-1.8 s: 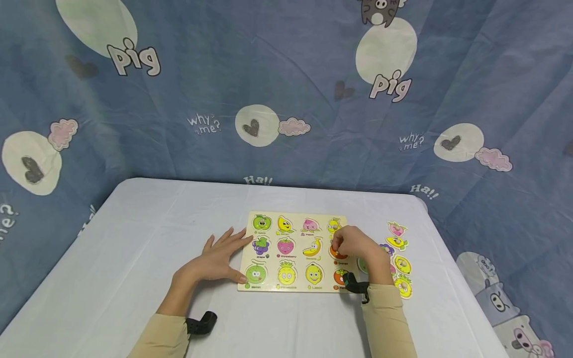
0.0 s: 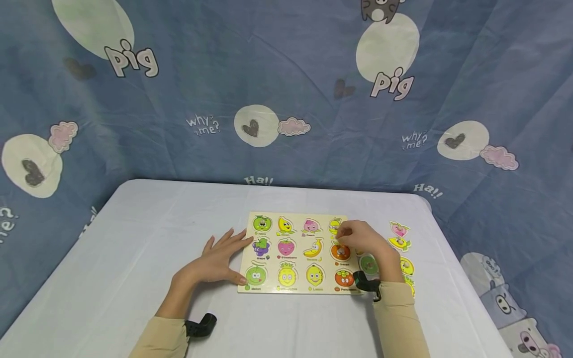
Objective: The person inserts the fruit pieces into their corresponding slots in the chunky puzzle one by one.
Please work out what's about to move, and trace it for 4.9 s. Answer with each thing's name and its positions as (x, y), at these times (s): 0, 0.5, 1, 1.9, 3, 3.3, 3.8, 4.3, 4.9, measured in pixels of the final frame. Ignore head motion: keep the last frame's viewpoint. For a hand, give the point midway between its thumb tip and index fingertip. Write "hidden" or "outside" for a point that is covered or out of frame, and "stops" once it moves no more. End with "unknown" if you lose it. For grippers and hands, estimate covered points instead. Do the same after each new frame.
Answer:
pink peach puzzle piece: (399, 230) (399, 230) (399, 230) hidden (396, 229) (395, 229) (391, 226) (378, 224) (367, 221)
right hand: (329, 239) (343, 220) (360, 216) (382, 221) (390, 230) (390, 229) (386, 227) (374, 223) (362, 222)

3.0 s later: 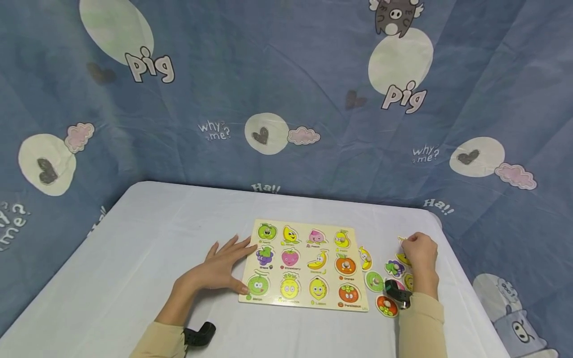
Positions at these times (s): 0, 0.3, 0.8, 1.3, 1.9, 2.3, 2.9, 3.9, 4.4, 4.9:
pink peach puzzle piece: (404, 244) (403, 243) (399, 240) (386, 237) (374, 233) (367, 233) (355, 233) (333, 238) (326, 240) (319, 240)
right hand: (398, 244) (398, 243) (394, 241) (381, 236) (369, 234) (362, 232) (351, 233) (328, 234) (321, 236) (313, 238)

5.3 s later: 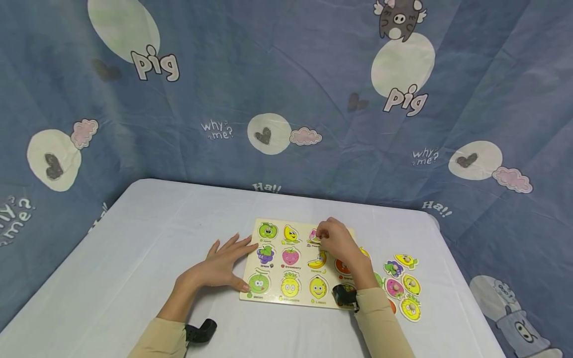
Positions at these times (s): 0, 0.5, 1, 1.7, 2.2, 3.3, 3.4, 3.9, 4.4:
right hand: (311, 238) (309, 240) (307, 239) (306, 239) (305, 237) (311, 235) (313, 234) (324, 232) (341, 232)

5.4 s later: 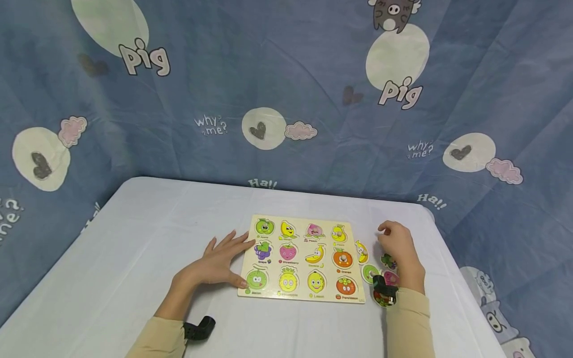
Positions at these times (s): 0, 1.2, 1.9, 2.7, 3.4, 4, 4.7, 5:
yellow mango puzzle piece: hidden (400, 252) (399, 251) (383, 242) (366, 235) (349, 234) (334, 232) (326, 231)
right hand: (370, 232) (391, 251) (392, 251) (376, 242) (360, 236) (343, 234) (328, 232) (319, 232)

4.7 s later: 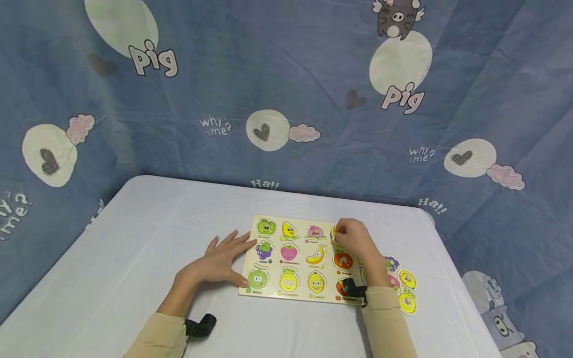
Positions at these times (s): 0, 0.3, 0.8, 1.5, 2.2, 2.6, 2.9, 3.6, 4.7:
yellow mango puzzle piece: (335, 234) (328, 232) (319, 231) (304, 230) (290, 230) stops
right hand: (329, 233) (320, 233) (311, 233) (295, 232) (282, 229) (279, 229) (276, 229) (277, 230) (287, 228)

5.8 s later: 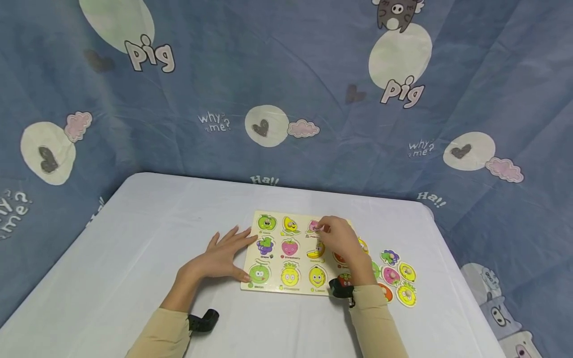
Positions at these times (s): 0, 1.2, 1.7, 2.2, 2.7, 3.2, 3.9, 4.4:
yellow banana puzzle piece: (364, 246) (364, 246) (364, 246) (361, 248) (361, 246) (354, 250) (339, 250) (328, 249)
right hand: (309, 230) (339, 235) (349, 241) (353, 246) (355, 247) (347, 246) (334, 245) (324, 246)

